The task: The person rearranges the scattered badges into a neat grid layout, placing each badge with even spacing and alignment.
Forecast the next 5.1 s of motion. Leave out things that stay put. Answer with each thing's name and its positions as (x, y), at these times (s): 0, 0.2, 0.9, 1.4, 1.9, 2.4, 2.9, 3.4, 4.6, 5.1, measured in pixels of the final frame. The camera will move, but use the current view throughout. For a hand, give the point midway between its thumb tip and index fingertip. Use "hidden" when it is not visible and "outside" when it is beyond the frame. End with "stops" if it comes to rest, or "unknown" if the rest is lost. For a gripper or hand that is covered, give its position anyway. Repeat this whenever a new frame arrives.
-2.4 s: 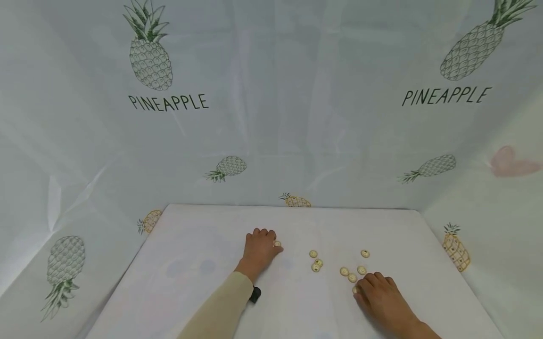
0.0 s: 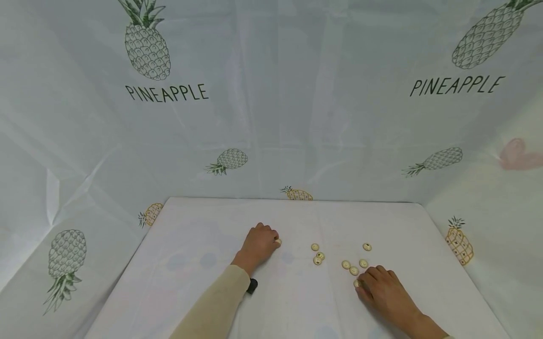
round cream badge: (278, 241) (278, 241) (257, 262) (257, 266) (257, 267) (257, 267) (258, 266) (258, 267) hidden (258, 268)
left hand: (279, 246) (277, 245) (256, 266) (257, 271) (257, 272) (258, 273) (258, 272) (257, 272) (277, 250) (313, 262)

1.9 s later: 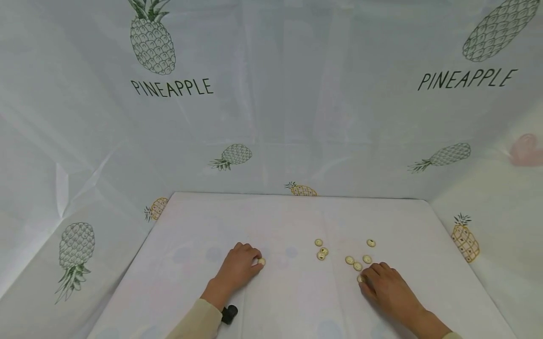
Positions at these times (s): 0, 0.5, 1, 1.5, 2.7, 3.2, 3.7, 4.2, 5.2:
left hand: (261, 267) (262, 267) (262, 267) (261, 266) (281, 245) (317, 257) (323, 261) (317, 257) (316, 260)

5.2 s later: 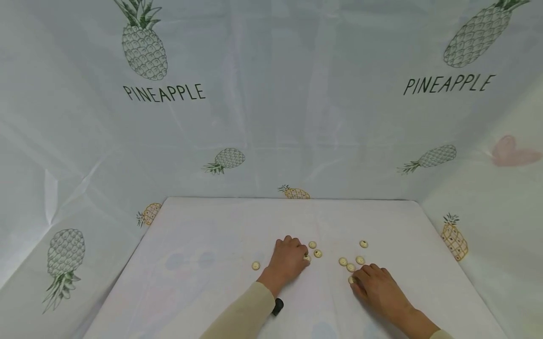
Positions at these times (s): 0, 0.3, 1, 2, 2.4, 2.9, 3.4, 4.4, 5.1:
round cream badge with dark mark: (307, 258) (302, 260) (265, 269) (274, 265) (274, 265) (274, 265) hidden hidden (274, 266)
left hand: (309, 262) (303, 265) (268, 273) (276, 270) (277, 270) (277, 270) (277, 266) (306, 257) (320, 258)

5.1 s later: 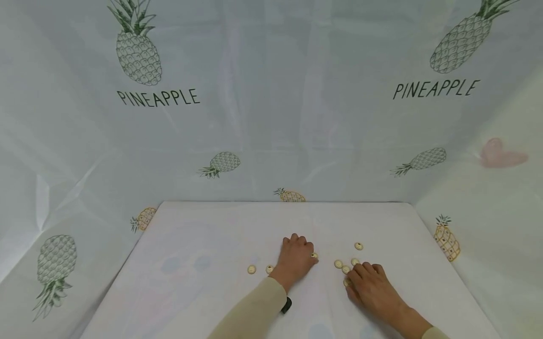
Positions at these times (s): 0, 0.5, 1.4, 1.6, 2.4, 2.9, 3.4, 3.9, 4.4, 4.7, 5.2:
round cream badge with dark mark: (315, 255) (316, 259) (306, 262) (299, 266) (285, 270) (289, 268) stops
left hand: (316, 261) (317, 264) (305, 266) (300, 270) (285, 274) (289, 272) (291, 275) (291, 273) (303, 250) (310, 248) (310, 254)

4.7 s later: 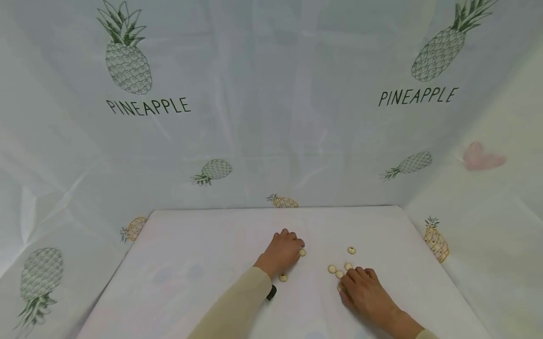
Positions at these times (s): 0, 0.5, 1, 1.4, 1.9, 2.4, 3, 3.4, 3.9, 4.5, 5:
round cream badge: (302, 252) (304, 256) (303, 257) (303, 257) (301, 256) (271, 256) (242, 279) (241, 295) stops
left hand: (303, 253) (303, 259) (305, 262) (302, 262) (299, 258) (270, 261) (241, 285) (240, 301) (241, 305) stops

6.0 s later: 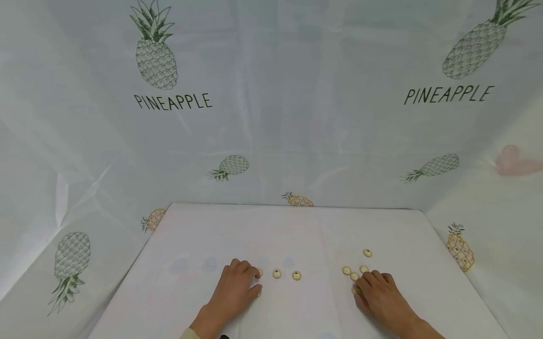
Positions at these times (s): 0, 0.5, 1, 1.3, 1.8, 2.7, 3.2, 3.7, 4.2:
round cream badge: (346, 270) (346, 270) (346, 270) (347, 271) (346, 273) (340, 271) (312, 272) (276, 281) (273, 292)
left hand: (261, 287) (312, 265) (343, 270) (351, 274) (349, 278) (340, 274) (312, 275) (278, 286) (275, 296)

